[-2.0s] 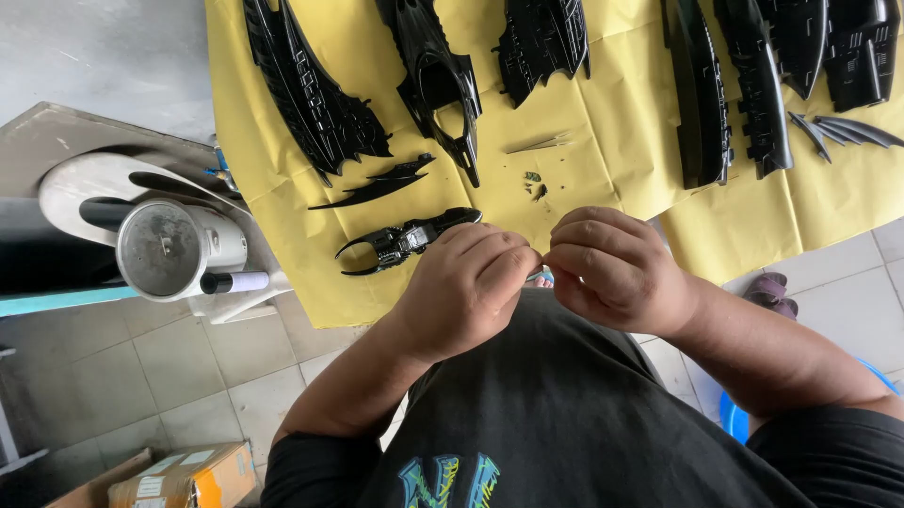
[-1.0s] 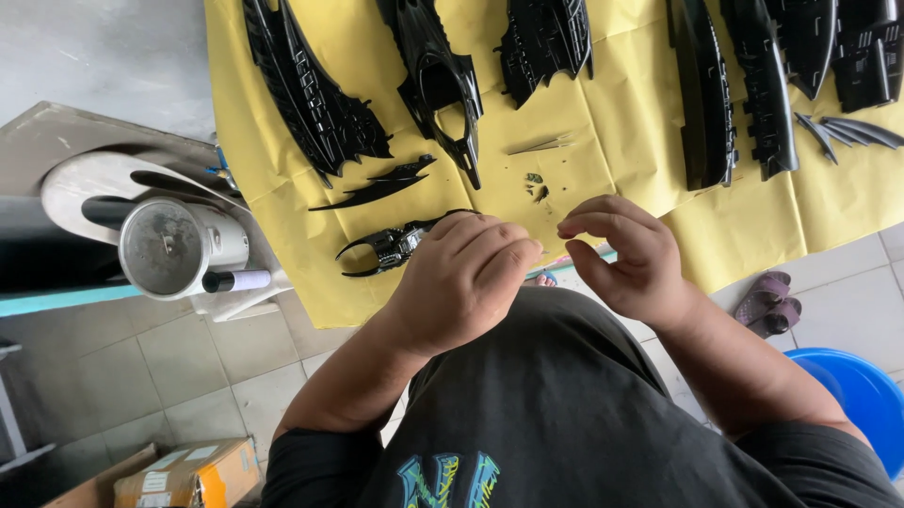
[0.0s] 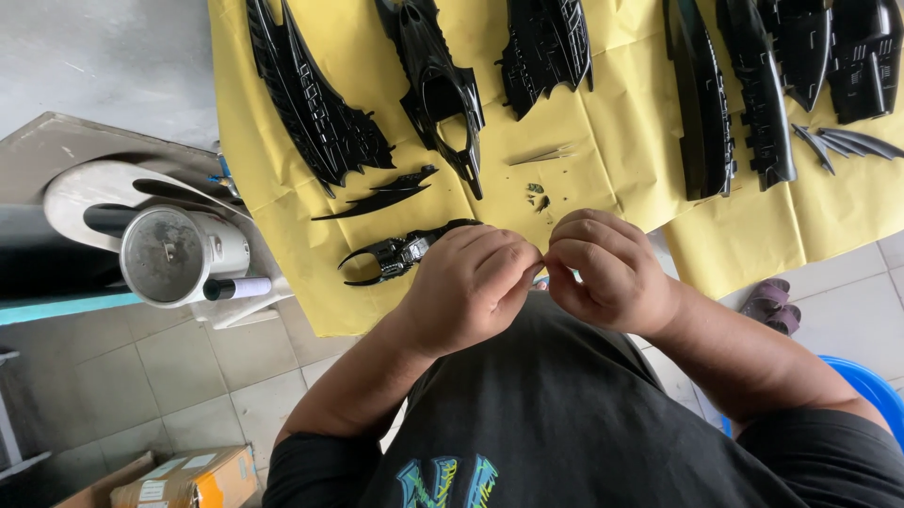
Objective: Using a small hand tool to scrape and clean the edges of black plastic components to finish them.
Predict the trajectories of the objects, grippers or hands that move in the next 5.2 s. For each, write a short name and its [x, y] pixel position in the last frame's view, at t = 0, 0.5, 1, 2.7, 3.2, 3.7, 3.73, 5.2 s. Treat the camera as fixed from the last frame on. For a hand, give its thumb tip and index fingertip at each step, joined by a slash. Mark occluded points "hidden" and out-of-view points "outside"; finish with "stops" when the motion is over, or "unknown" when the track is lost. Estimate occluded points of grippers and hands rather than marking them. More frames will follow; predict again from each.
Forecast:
tiny dark sliver: [544, 261] [538, 266] [529, 248] [461, 262] [451, 281] [425, 290] [422, 289] hidden
left hand: [537, 253]/[539, 261] [531, 260]/[534, 268] [522, 241]/[526, 245] [460, 264]/[459, 262] [451, 281]/[451, 278] [426, 291]/[428, 285] [423, 292]/[426, 287] [408, 262]/[396, 231]
right hand: [547, 251]/[552, 262] [537, 262]/[546, 266] [558, 236]/[551, 235] unknown

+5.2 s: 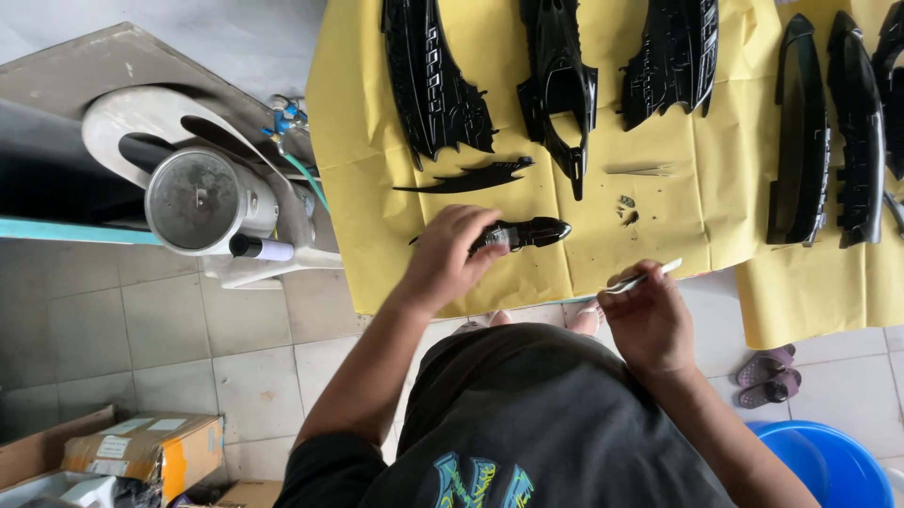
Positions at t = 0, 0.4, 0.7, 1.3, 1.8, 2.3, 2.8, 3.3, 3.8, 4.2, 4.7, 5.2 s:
black forked plastic part: [503, 236] [499, 238] [500, 239] [552, 236] [604, 240] [651, 219] [602, 185] [711, 206] [778, 227] [794, 225] [794, 223] [780, 228]
metal tweezers: [640, 278] [643, 289] [646, 281] [634, 240] hidden hidden hidden [799, 271] [816, 245] [842, 235] [882, 240] [811, 235]
left hand: [509, 247]/[502, 213] [476, 273]/[478, 208] [471, 269]/[474, 221] [513, 275]/[519, 216] [545, 276]/[565, 208] [558, 225]/[640, 186] [520, 114]/[615, 96] [664, 109]/[758, 149] [712, 135]/[820, 167] [721, 136]/[835, 163] [722, 134]/[832, 165] [712, 141]/[816, 173]
right hand: [659, 273]/[642, 269] [667, 276]/[645, 279] [627, 278]/[621, 272] [619, 271]/[615, 204] [661, 244]/[662, 198] [693, 265]/[733, 204] [658, 262]/[676, 237] [858, 280]/[821, 261] [849, 255]/[837, 234] [873, 242]/[860, 220] outside/[899, 209] [837, 233]/[825, 219]

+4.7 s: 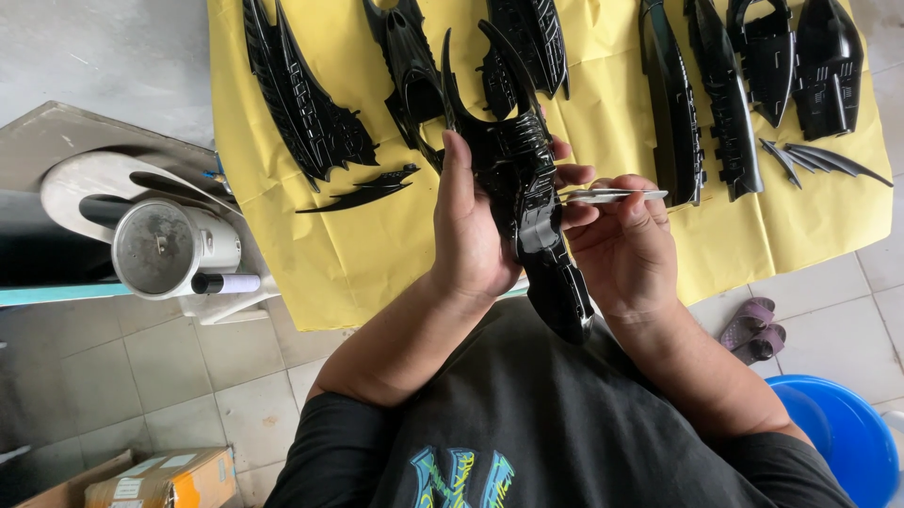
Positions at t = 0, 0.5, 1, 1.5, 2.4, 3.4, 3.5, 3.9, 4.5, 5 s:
black forked plastic part: [523, 195] [521, 200] [521, 204] [520, 209] [509, 184] [514, 174] [514, 174] [506, 181] [431, 203] [433, 217]
metal tweezers: [614, 196] [596, 198] [593, 203] [593, 210] [598, 201] hidden hidden hidden hidden [549, 194]
left hand: [442, 127]/[553, 137] [442, 134]/[552, 145] [445, 144]/[549, 155] [450, 156]/[549, 169] [479, 172]/[503, 126] [497, 164]/[509, 111] [498, 167]/[511, 113] [453, 139]/[512, 118] [358, 167]/[426, 143] [369, 185]/[425, 162]
right hand: [634, 188]/[620, 167] [616, 193]/[602, 182] [614, 196]/[601, 184] [612, 207]/[601, 196] [543, 219]/[549, 209] [554, 211]/[555, 209] [555, 210]/[556, 207] [563, 217]/[568, 216] [538, 200]/[536, 197] [539, 197]/[546, 201]

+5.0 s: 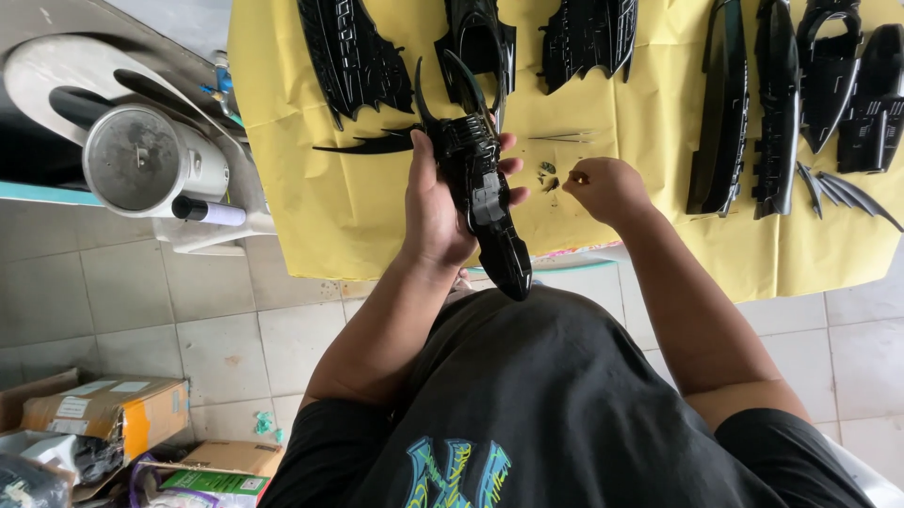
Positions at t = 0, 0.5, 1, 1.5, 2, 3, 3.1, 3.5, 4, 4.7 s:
black forked plastic part: [477, 181] [485, 180] [489, 182] [517, 183] [564, 180] [559, 182] [559, 182] [559, 182] [557, 177] [582, 197]
metal tweezers: [579, 179] [585, 175] [586, 171] [662, 176] [654, 200] [637, 196] [636, 196] [638, 196] [643, 218] [628, 235]
left hand: [418, 132]/[479, 119] [428, 126]/[501, 117] [432, 136]/[507, 126] [464, 130]/[539, 126] [519, 120]/[602, 129] [506, 131]/[573, 126] [507, 132]/[574, 130] [504, 129]/[571, 129] [498, 129]/[564, 125] [522, 129]/[603, 144]
right hand: [568, 181]/[574, 185] [573, 187]/[577, 178] [563, 186]/[574, 165] [716, 162]/[682, 160] [668, 212]/[669, 192] [647, 209]/[645, 190] [645, 210]/[645, 190] [648, 210]/[648, 190] [645, 229]/[650, 209] [644, 264]/[641, 249]

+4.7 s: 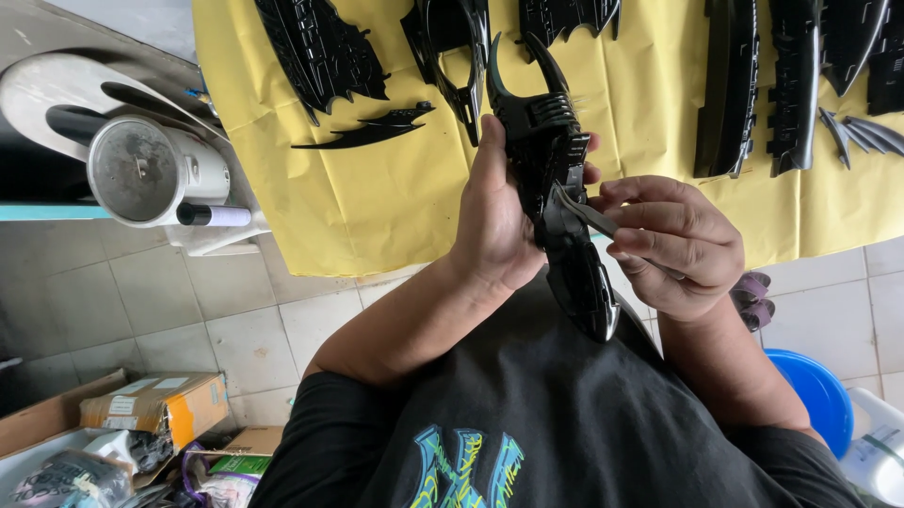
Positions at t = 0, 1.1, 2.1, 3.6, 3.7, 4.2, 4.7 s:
black forked plastic part: [554, 186] [558, 189] [565, 149] [572, 153] [571, 153] [573, 154] [525, 161]
metal tweezers: [605, 224] [603, 223] [624, 218] [626, 224] [627, 224] [629, 237] [657, 223]
left hand: [482, 117]/[572, 126] [495, 115]/[590, 137] [526, 125]/[575, 100] [547, 138]/[568, 122] [545, 134]/[571, 121] [550, 142]/[567, 121] [487, 177]/[513, 89]
right hand: [623, 255]/[619, 239] [620, 252]/[623, 239] [605, 180]/[608, 184] [619, 186]/[619, 209] [620, 186]/[620, 207] [623, 192]/[617, 214] [608, 209]/[602, 205]

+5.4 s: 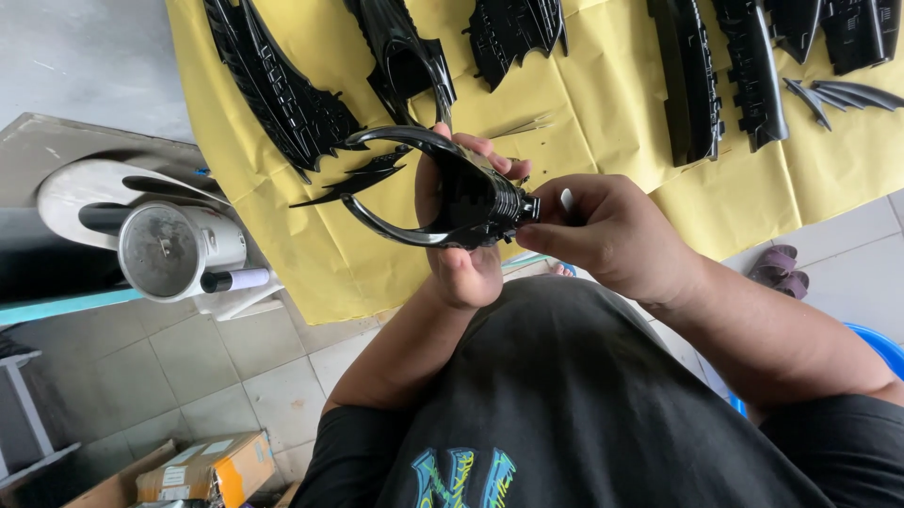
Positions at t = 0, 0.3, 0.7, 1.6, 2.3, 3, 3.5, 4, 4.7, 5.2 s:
black forked plastic part: [473, 200] [480, 198] [481, 192] [471, 170] [406, 204] [403, 211] [415, 230] [506, 209] [455, 172] [463, 164]
metal tweezers: [568, 202] [574, 196] [585, 195] [603, 231] hidden hidden [613, 164] [609, 204] [540, 176] [528, 168]
left hand: [449, 251]/[444, 134] [456, 249]/[451, 127] [457, 244]/[455, 126] [435, 196]/[416, 129] [372, 212]/[379, 179] [347, 209]/[383, 174] [349, 219]/[410, 171] [432, 199]/[506, 179] [408, 158]/[440, 139] [415, 154]/[428, 138]
right hand: [518, 233]/[556, 239] [527, 224]/[522, 226] [535, 225]/[530, 224] [547, 236]/[544, 225] [536, 162]/[546, 164] [538, 135]/[540, 140] [644, 148]/[628, 156] [631, 203]/[614, 192] [548, 179]/[538, 166] [535, 173]/[524, 161]

